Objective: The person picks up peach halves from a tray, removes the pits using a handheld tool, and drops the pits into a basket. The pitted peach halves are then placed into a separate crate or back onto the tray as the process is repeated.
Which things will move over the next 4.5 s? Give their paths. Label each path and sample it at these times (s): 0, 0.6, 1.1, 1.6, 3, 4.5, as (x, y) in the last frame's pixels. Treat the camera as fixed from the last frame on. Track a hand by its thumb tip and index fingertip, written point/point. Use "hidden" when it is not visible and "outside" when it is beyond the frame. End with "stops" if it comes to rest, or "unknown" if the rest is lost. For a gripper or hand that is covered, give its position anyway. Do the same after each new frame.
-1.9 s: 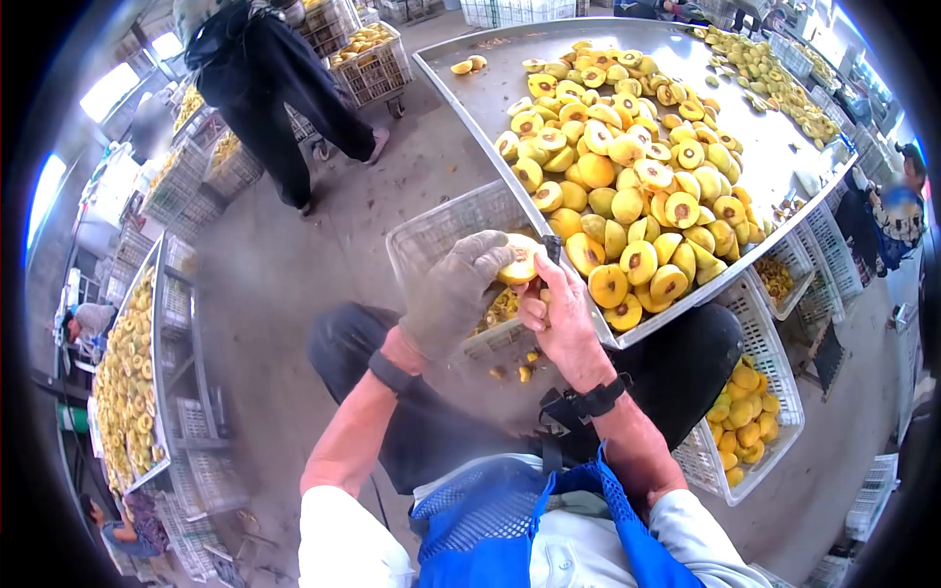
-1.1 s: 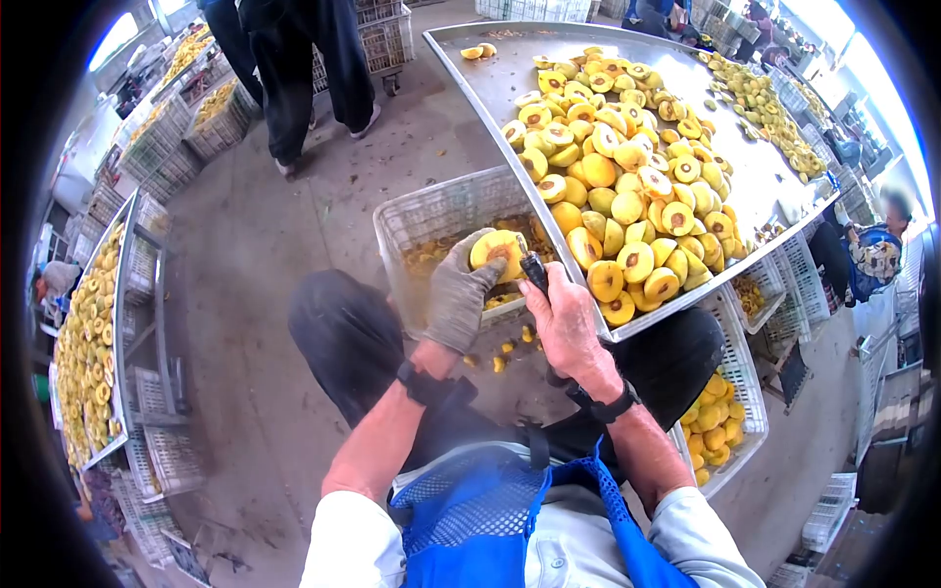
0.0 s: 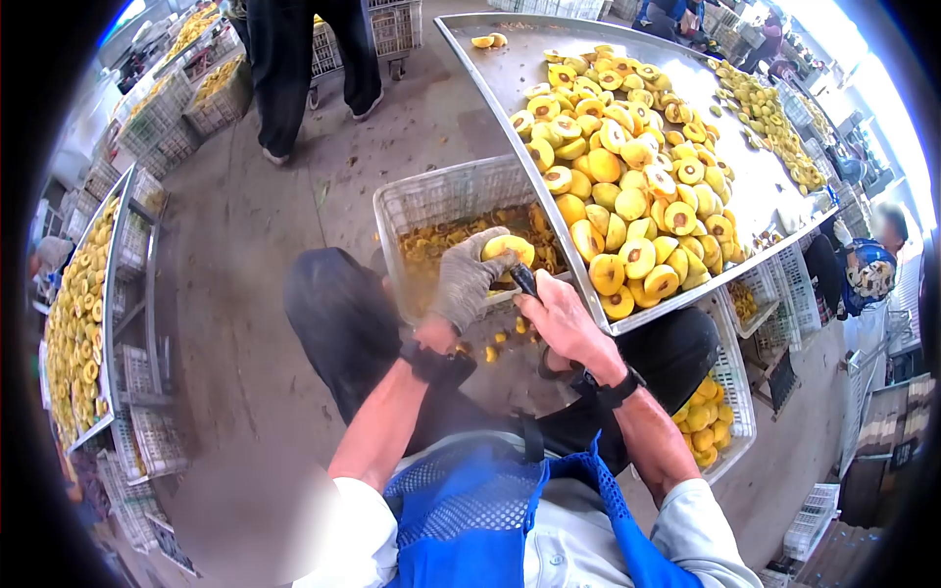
black-handled pitting tool: (525, 279) (511, 279) (502, 282) (500, 287) (512, 294) hidden
yellow peach half: (509, 251) (500, 252) (490, 262) (493, 266) (489, 240) hidden
yellow peach half: (557, 179) (557, 179) (557, 179) (557, 179) (557, 179) (517, 206)
left hand: (513, 255)/(505, 230) (506, 258)/(500, 232) (493, 260)/(489, 241) (493, 268)/(492, 252) (486, 233)/(487, 225) (513, 179)/(521, 192)
right hand: (524, 297)/(538, 293) (506, 299)/(519, 308) (494, 297)/(510, 303) (493, 298)/(505, 304) (504, 294)/(507, 308) (530, 272)/(529, 279)

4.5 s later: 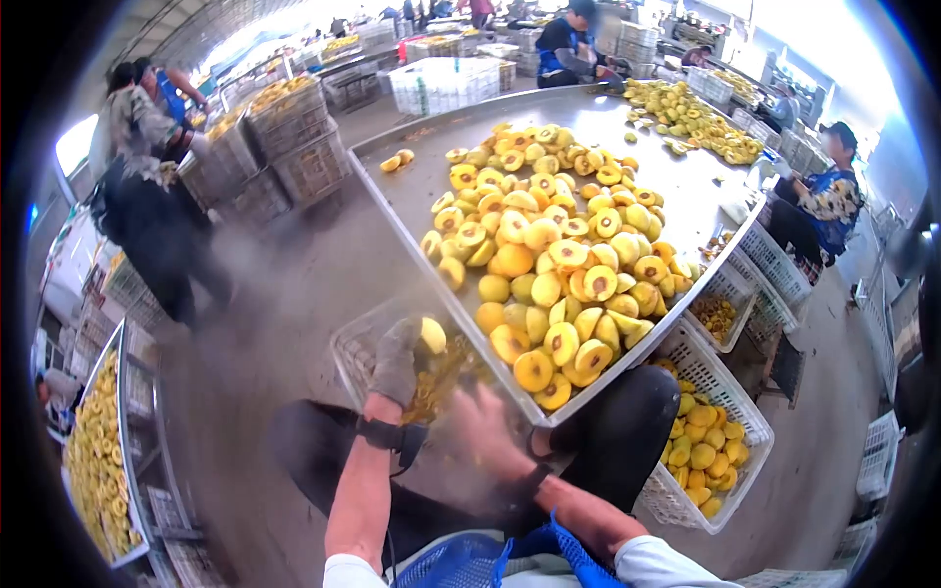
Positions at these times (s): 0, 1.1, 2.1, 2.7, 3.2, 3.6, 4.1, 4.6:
black-handled pitting tool: hidden (457, 383) (463, 398) (458, 407) (443, 391) (446, 384) (458, 377) (474, 396)
yellow peach half: (431, 335) (431, 369) (446, 377) (451, 384) (444, 373) (450, 369) (429, 366) (464, 338)
left hand: (414, 317)/(431, 321) (430, 369)/(420, 349) (443, 378)/(430, 356) (447, 384)/(441, 361) (434, 368)/(437, 352) (436, 361)/(440, 351) (412, 358)/(417, 358) (450, 329)/(455, 318)
right hand: (456, 392)/(461, 396) (452, 394)/(471, 395) (466, 411)/(478, 406) (455, 422)/(469, 425) (442, 402)/(454, 411) (442, 393)/(452, 405) (452, 386)/(461, 397) (465, 397)/(468, 408)

